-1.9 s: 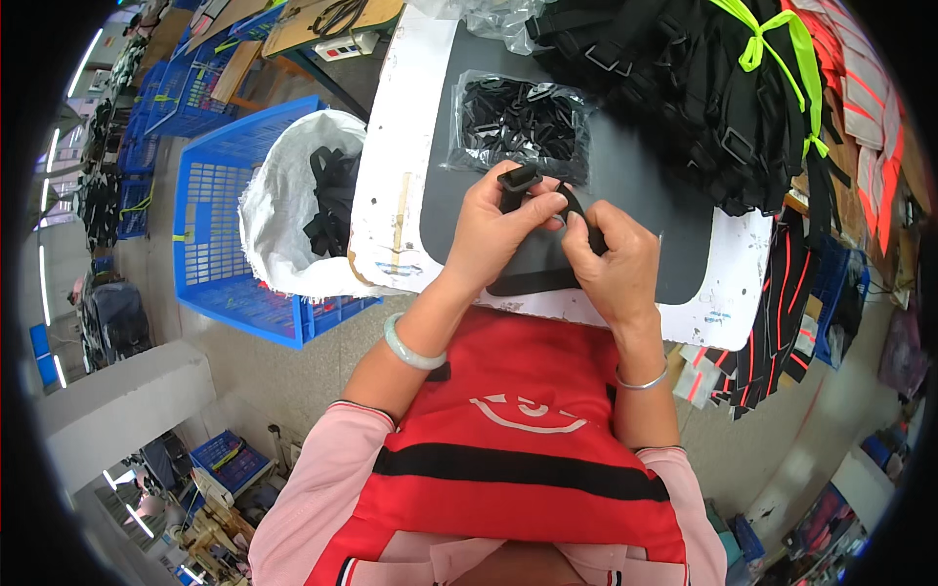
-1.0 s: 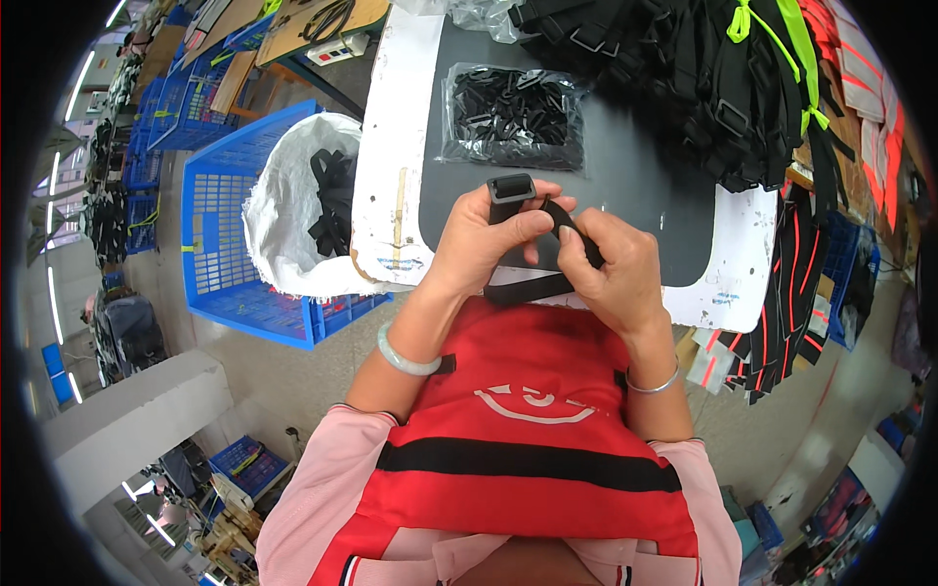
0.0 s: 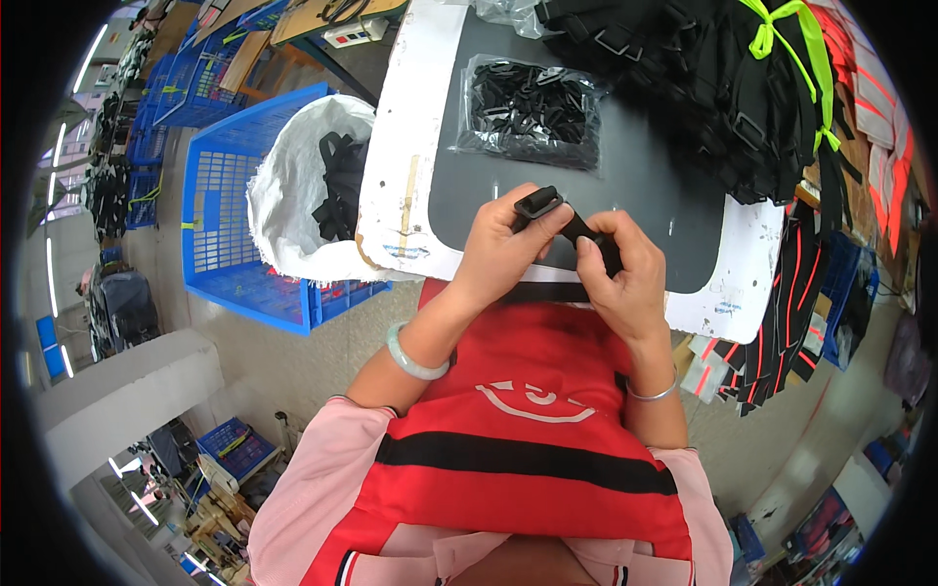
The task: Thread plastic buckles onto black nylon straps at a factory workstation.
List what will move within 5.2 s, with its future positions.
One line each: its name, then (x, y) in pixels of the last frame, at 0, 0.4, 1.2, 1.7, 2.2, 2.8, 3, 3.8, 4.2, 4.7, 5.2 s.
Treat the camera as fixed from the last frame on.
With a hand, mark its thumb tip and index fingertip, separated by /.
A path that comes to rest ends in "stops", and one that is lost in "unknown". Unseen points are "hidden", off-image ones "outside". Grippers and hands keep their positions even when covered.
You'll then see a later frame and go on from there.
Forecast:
black nylon strap with buckle: (539, 204) (567, 240) (604, 248) (581, 269) (573, 293) (579, 270) (586, 274) (579, 277) (583, 270) (581, 284) (584, 290)
left hand: (567, 214)/(562, 223) (574, 251)/(583, 211) (559, 272)/(561, 231) (563, 286)/(576, 249) (557, 297)/(568, 270) (557, 282)/(582, 242) (557, 289)/(593, 245) (562, 295)/(591, 249) (586, 301)/(596, 250) (569, 308)/(587, 260) (559, 305)/(592, 258)
right hand: (590, 238)/(594, 235) (588, 250)/(585, 262) (835, 284)/(841, 274) (607, 267)/(619, 277) (585, 288)/(596, 292) (610, 252)/(615, 272) (610, 257)/(613, 273) (597, 286)/(602, 294) (610, 271)/(614, 286) (608, 278)/(616, 285) (605, 288)/(615, 292)

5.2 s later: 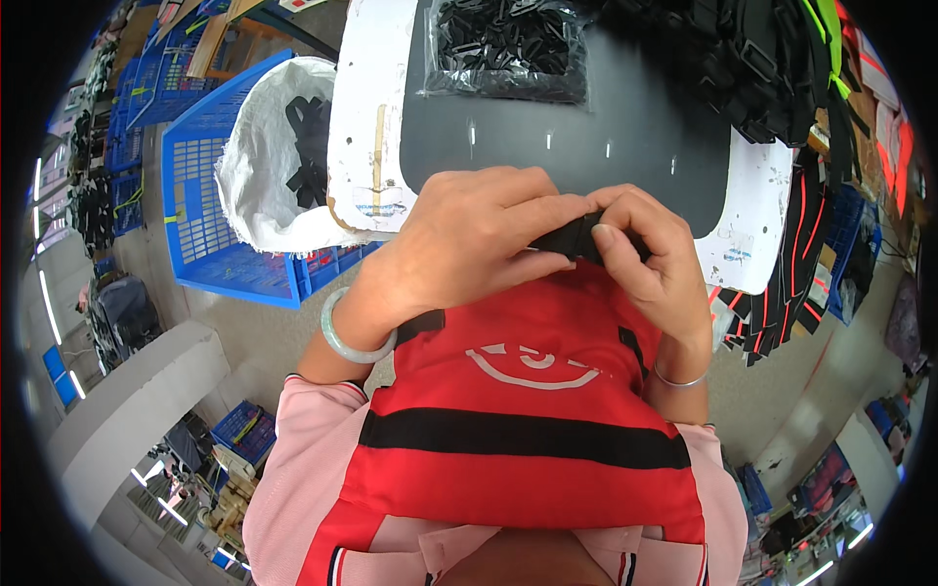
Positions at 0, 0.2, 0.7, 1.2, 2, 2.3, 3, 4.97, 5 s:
black nylon strap with buckle: (577, 237) (580, 230) (589, 257) (553, 206) hidden hidden hidden hidden hidden
black nylon strap with buckle: hidden hidden hidden hidden hidden hidden (589, 127) (526, 275) (527, 282)
left hand: (550, 256)/(585, 200) (547, 254)/(575, 204) (568, 272)/(599, 224) (519, 177)/(529, 177) (265, 151)/(252, 151) (297, 112)/(277, 102) (562, 153)/(561, 139) (518, 128)/(540, 123) (514, 129)/(535, 122)
right hand: (602, 234)/(614, 238) (611, 225)/(628, 233) (608, 218)/(600, 220) (541, 232)/(570, 184) (642, 46)/(638, 26) (644, 17)/(632, 16) (616, 101)/(594, 95) (547, 173)/(556, 142) (547, 175)/(556, 145)

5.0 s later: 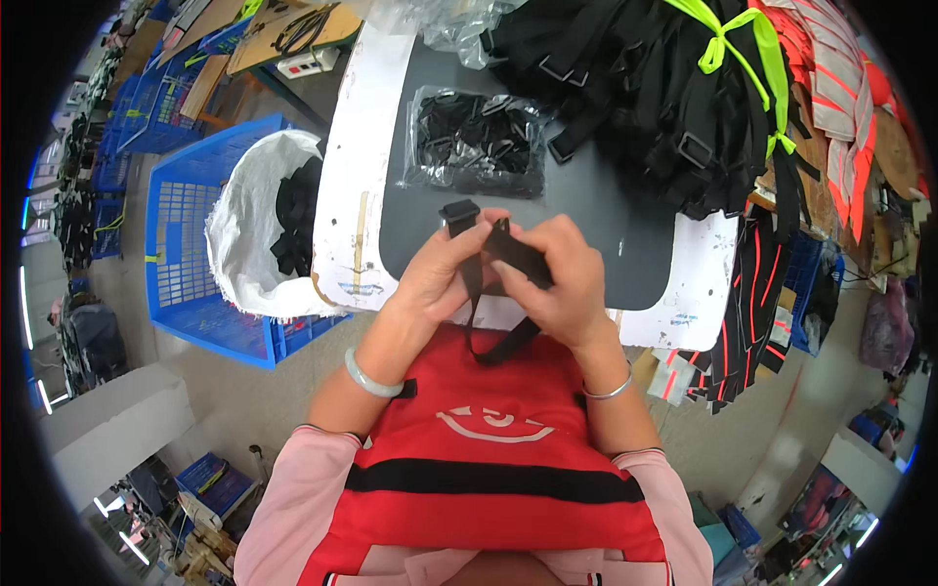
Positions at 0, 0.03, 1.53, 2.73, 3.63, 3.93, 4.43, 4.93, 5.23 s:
black nylon strap with buckle: (491, 352) (492, 357) (492, 353) (517, 279) (567, 282) (543, 287) (531, 292) (481, 230) (237, 208)
left hand: (486, 223)/(505, 216) (483, 224)/(501, 215) (522, 268)/(527, 246) (489, 265)/(535, 245) (520, 311)/(519, 268) (541, 314)/(539, 274) (536, 263)/(524, 255) (353, 208)/(374, 198) (126, 263)/(138, 238)
right hand: (510, 264)/(518, 238) (509, 266)/(517, 240) (548, 274)/(551, 268) (537, 279)/(527, 300) (796, 288)/(799, 279) (573, 278)/(580, 292) (532, 269)/(537, 252) (548, 278)/(560, 249) (587, 172)/(579, 152)

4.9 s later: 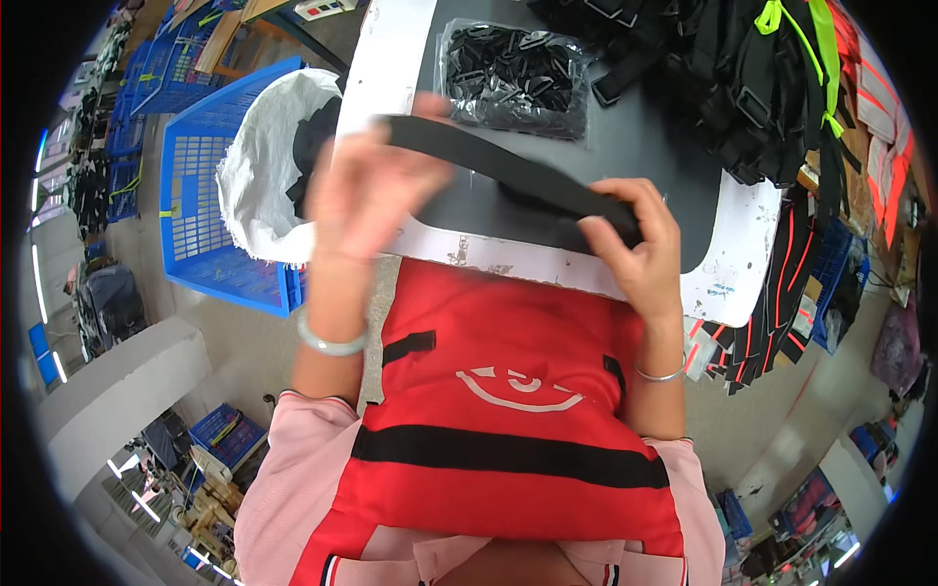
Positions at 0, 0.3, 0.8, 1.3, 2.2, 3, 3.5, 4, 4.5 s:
black nylon strap with buckle: (513, 168) (245, 148) (278, 117) stops
black nylon strap with buckle: (621, 78) (621, 78) (601, 148) (555, 206) (529, 245) (528, 292) (524, 313) (528, 308) (533, 308)
small black plastic buckle: hidden hidden hidden hidden (518, 85) (518, 98) (550, 167) (557, 174) (561, 193)
left hand: (370, 137)/(394, 127) (124, 214)/(136, 186) (281, 120)/(285, 110) (487, 223)/(490, 205) (520, 103)/(504, 88) (511, 97)/(510, 97) (536, 162)/(540, 163) (544, 173)/(542, 172) (551, 191)/(552, 184)
right hand: (584, 227)/(598, 196) (629, 118)/(621, 98) (640, 157)/(617, 146) (699, 179)/(674, 180) (674, 198)/(647, 199) (617, 175)/(596, 180) (562, 164)/(569, 161) (565, 183)/(570, 176) (569, 195)/(577, 178)

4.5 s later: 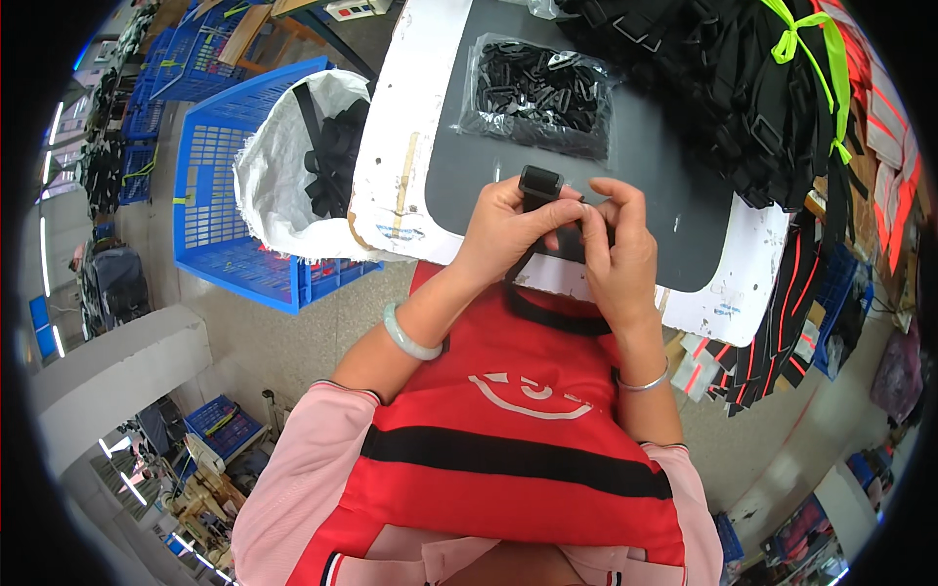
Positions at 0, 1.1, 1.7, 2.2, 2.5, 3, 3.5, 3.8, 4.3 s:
black nylon strap with buckle: (550, 318) (554, 313) (551, 306) (556, 329) (556, 330) (563, 321) (614, 228) (602, 241) (594, 242)
small black plastic buckle: (582, 209) (582, 229) hidden hidden hidden hidden hidden hidden hidden
left hand: (573, 207)/(574, 200) (576, 221)/(572, 221) (553, 179)/(562, 184) (520, 228)/(540, 267) (533, 255)/(556, 289) (587, 214)/(596, 209) (560, 254)/(565, 218) (571, 263)/(586, 234) (577, 261)/(576, 228)
right hand: (589, 211)/(598, 196) (573, 237)/(594, 216) (596, 250)/(595, 241) (610, 255)/(594, 267) (609, 264)/(593, 278) (603, 225)/(589, 206) (839, 296)/(831, 281) (645, 240)/(652, 259) (580, 277)/(598, 223)

